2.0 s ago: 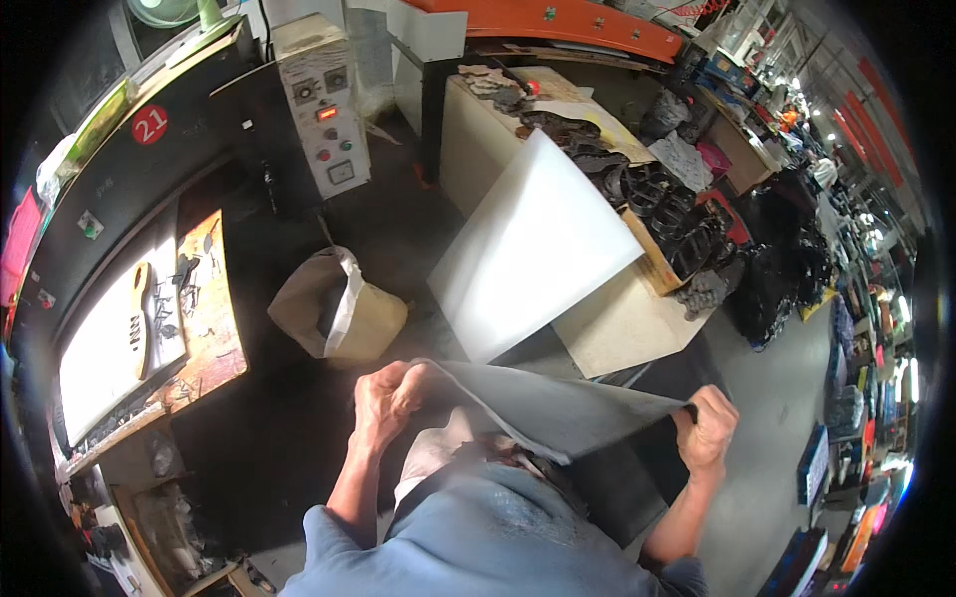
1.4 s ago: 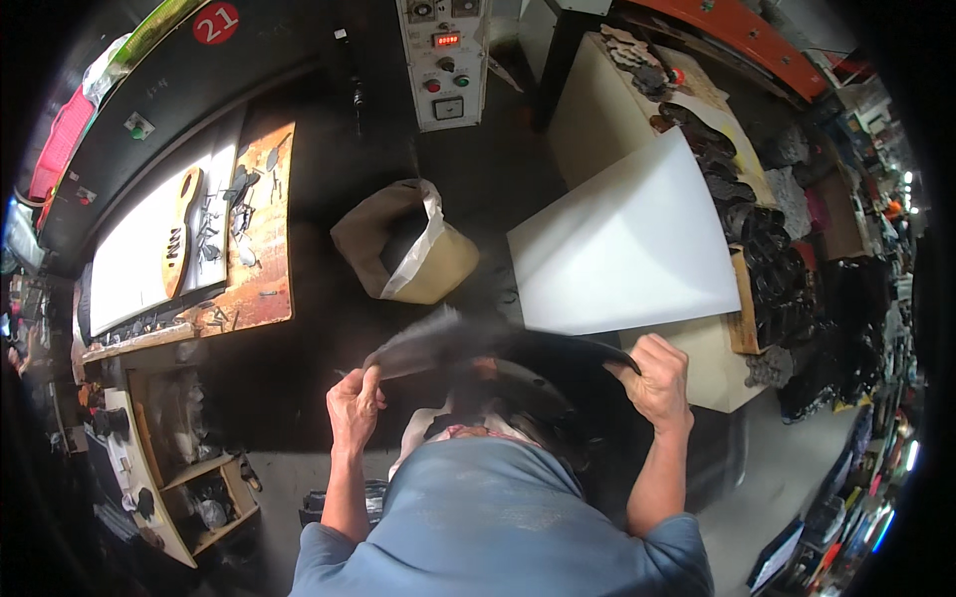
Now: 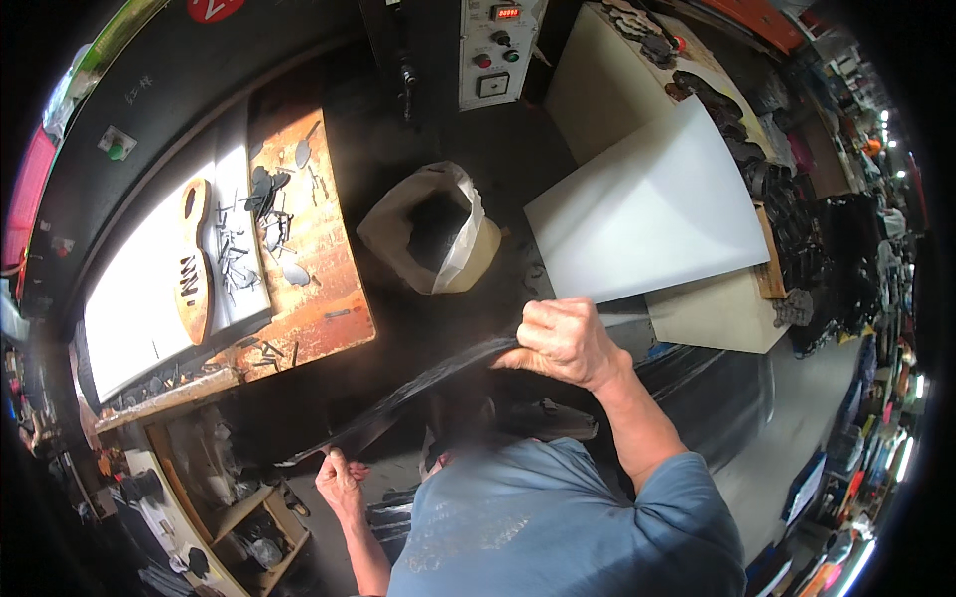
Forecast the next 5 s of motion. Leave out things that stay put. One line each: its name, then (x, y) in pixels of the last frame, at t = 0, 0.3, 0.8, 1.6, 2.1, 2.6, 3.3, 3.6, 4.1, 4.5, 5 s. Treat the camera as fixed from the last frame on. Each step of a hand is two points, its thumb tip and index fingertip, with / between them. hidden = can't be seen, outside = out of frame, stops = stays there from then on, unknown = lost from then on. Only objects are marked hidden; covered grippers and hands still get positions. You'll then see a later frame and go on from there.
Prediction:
large black rubber sheet: (426, 391) (417, 384) (300, 378) (99, 379) (113, 350) (155, 344) (146, 347) (139, 346) (165, 335) (144, 337) (158, 321)
left hand: (331, 448)/(352, 462) (315, 434)/(334, 455) (266, 435)/(284, 445) (169, 446)/(176, 443) (156, 438)/(165, 434) (148, 432)/(156, 430) (125, 423)/(129, 420) (115, 413)/(121, 411) (93, 311)/(96, 310) (121, 394)/(122, 397) (96, 313)/(96, 313)
right hand: (496, 366)/(549, 346) (485, 335)/(533, 319) (404, 286)/(446, 272) unknown

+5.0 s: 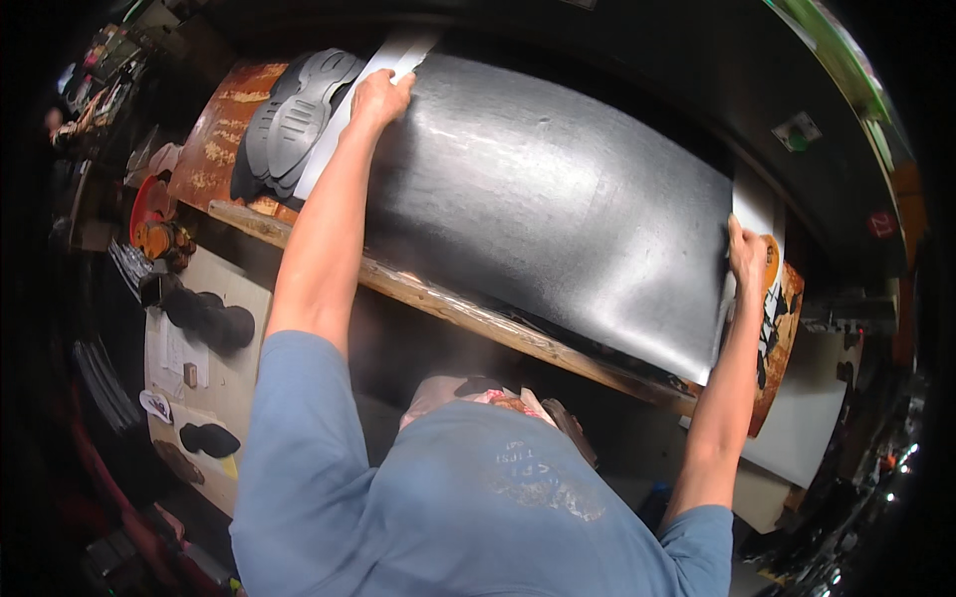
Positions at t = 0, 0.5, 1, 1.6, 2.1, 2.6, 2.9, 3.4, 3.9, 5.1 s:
large black rubber sheet: (553, 216) (566, 195) (561, 181) (557, 177) (558, 184) (557, 199) (488, 193) (518, 196) (660, 254) (545, 210)
left hand: (410, 76)/(389, 72) (401, 124)/(392, 132) (407, 120)/(394, 127) (406, 119)/(389, 127) (401, 120)/(387, 127) (430, 91)/(418, 95) (325, 98)/(324, 100) (352, 118)/(343, 121) (595, 106)/(577, 109) (401, 102)/(393, 76)
right hand: (728, 214)/(730, 238) (711, 280)/(711, 290) (699, 262)/(703, 269) (698, 261)/(702, 270) (703, 270)/(707, 281) (717, 277)/(725, 298) (669, 238)/(668, 252) (704, 184)/(703, 201) (785, 340)/(779, 356) (729, 237)/(734, 260)

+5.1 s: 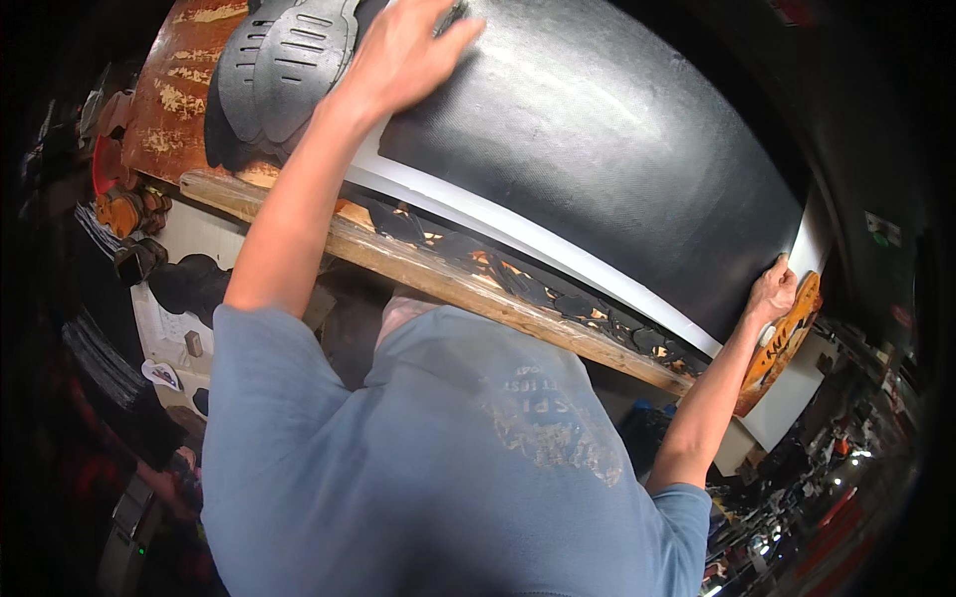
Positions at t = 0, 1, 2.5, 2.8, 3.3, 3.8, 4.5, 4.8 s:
large black rubber sheet: (605, 157) (626, 156) (595, 150) (595, 173) (591, 136) stops
orange sole-shaped cutting die: (783, 340) (783, 340) (783, 340) (783, 340) (783, 340) (783, 324) (816, 373) (821, 375)
left hand: (482, 30)/outside (480, 93)/(467, 48) (490, 120)/(477, 50) (474, 109)/(474, 44) (478, 104)/(483, 41) (469, 98)/(477, 39) (458, 93)/(463, 36) unknown
right hand: (782, 254)/(777, 269) (788, 256)/(785, 268) (717, 226)/(752, 208) (596, 170)/(656, 127) (696, 232)/(741, 214) (737, 338)/(778, 335) (801, 411)/(820, 370) (812, 420)/(832, 369)

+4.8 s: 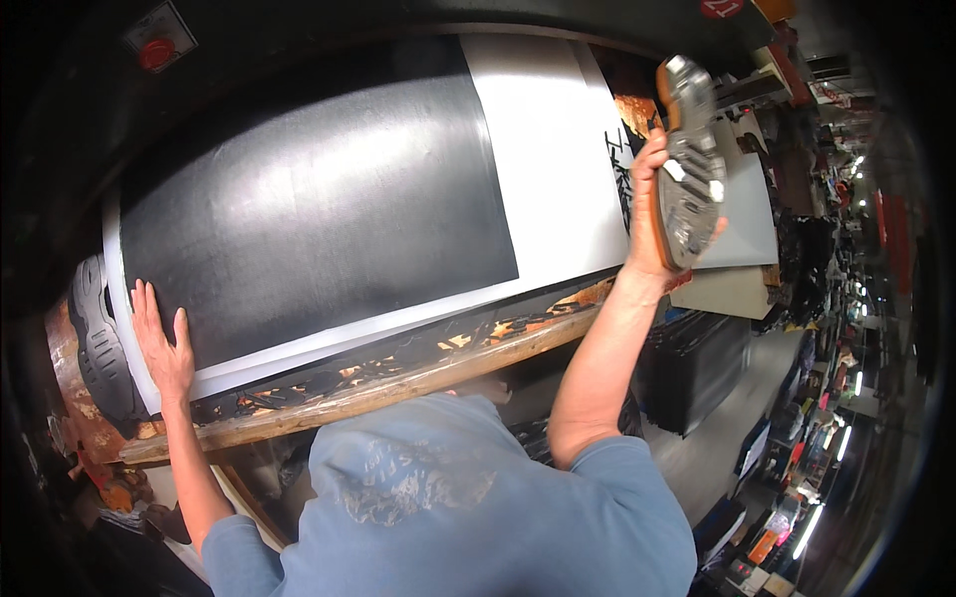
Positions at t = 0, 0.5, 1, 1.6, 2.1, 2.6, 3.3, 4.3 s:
orange sole-shaped cutting die: (687, 164) (586, 171) (587, 178) (599, 163) (397, 183) (161, 259) (143, 270) (154, 329)
worn wooden sliding press table: (411, 363) (411, 363) (411, 363) (411, 363) (411, 363) (411, 363) (411, 363) (309, 377)
right hand: (733, 217)/(696, 143) (556, 195)/(601, 165) (637, 181)/(649, 168) (568, 214)/(605, 165) (392, 295)/(422, 190) (190, 332)/(164, 272) (167, 334)/(146, 267) (375, 181)/(373, 195)

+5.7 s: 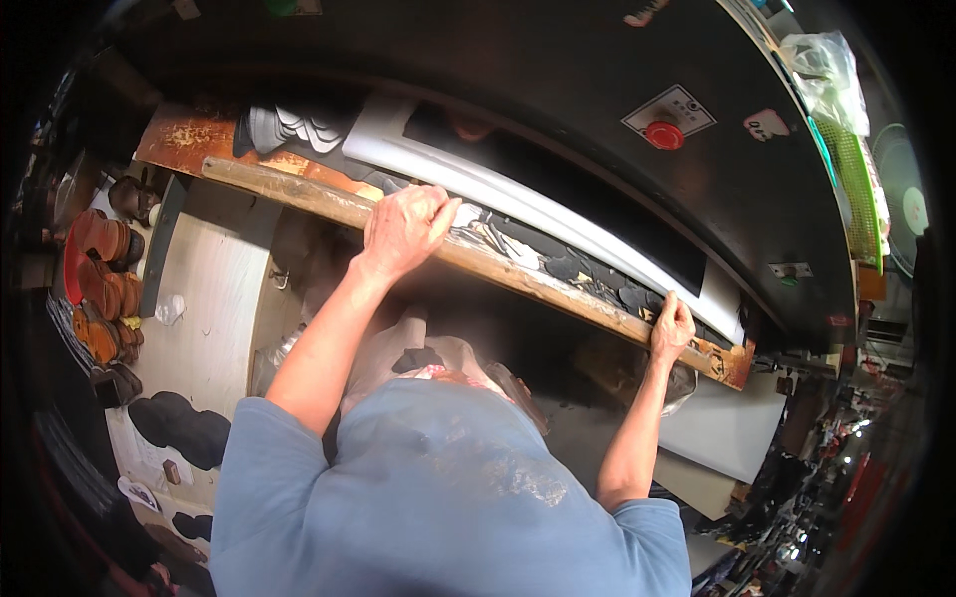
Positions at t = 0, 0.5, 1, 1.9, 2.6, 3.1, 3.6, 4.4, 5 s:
orange sole-shaped cutting die: (469, 127) (469, 127) (499, 75) (562, 88) (565, 94) (624, 144) (638, 159) (579, 122) (562, 136)
black slotted rubber sole: hidden hidden hidden (541, 151) (386, 151) (296, 118) (275, 116) stops
worn wooden sliding press table: (500, 257) (482, 267) (468, 262) stops
left hand: (456, 203)/(436, 213) (454, 193)/(456, 191) (434, 129)/(450, 92) (545, 135)/(540, 113) (364, 117)/(366, 104) (328, 67)/(317, 42) (585, 206)/(594, 179) (514, 165)/(518, 134) (482, 187)/(493, 171)
right hand: (672, 292)/(662, 306) (533, 154)/(569, 125) (467, 123)/(500, 80) (571, 110)/(565, 93) (588, 117)/(571, 102) (617, 171)/(633, 150) (655, 184)/(644, 163) (550, 169)/(579, 126) (545, 189)/(593, 142)

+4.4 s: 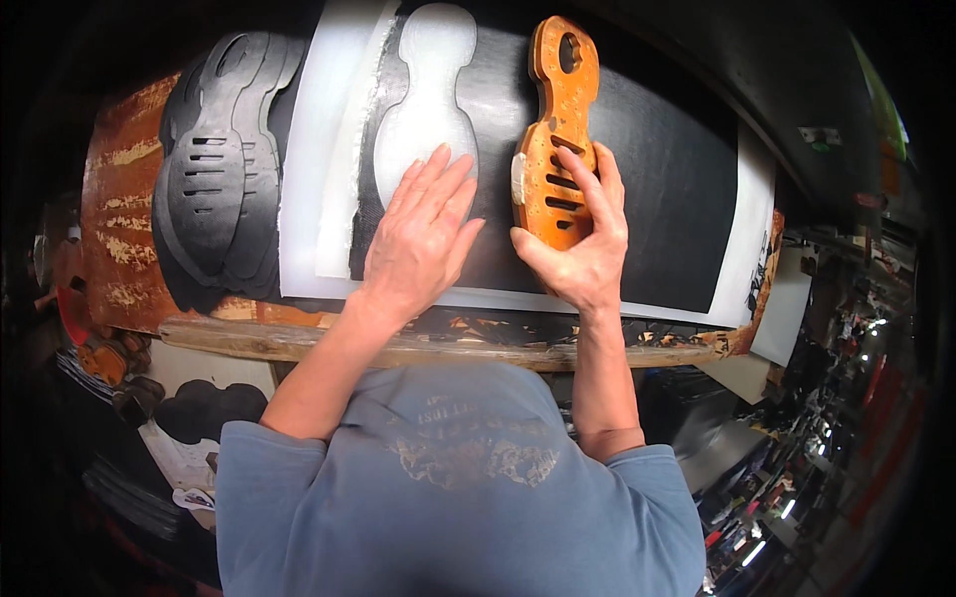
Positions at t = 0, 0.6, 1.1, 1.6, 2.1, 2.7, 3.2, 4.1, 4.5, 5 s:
orange sole-shaped cutting die: (557, 137) (535, 153) (491, 178) hidden hidden (516, 167) (516, 167) (602, 168) (606, 185) (613, 194)
black slotted rubber sole: hidden hidden hidden hidden hidden hidden hidden (584, 173) (592, 184) (403, 141)
worn wooden sliding press table: (456, 336) (456, 336) (502, 328) (559, 309) (526, 304) (504, 298) (475, 348) stops
left hand: (474, 223)/(471, 181) (438, 285)/(445, 270) (426, 307)/(418, 314) (408, 277)/(389, 282) (408, 265)/(388, 269) (426, 276)/(403, 284) (458, 308)/(441, 316) (497, 143)/(489, 102) (596, 289)/(590, 208) (322, 192)/(341, 184)
right hand: (520, 234)/(557, 155) (517, 251)/(578, 171) (498, 252)/(541, 184) (800, 293)/(790, 285) (658, 290)/(655, 296) (663, 296)/(660, 298) (596, 233)/(626, 204) (626, 235)/(614, 144) (631, 239)/(614, 163) (651, 257)/(616, 184)

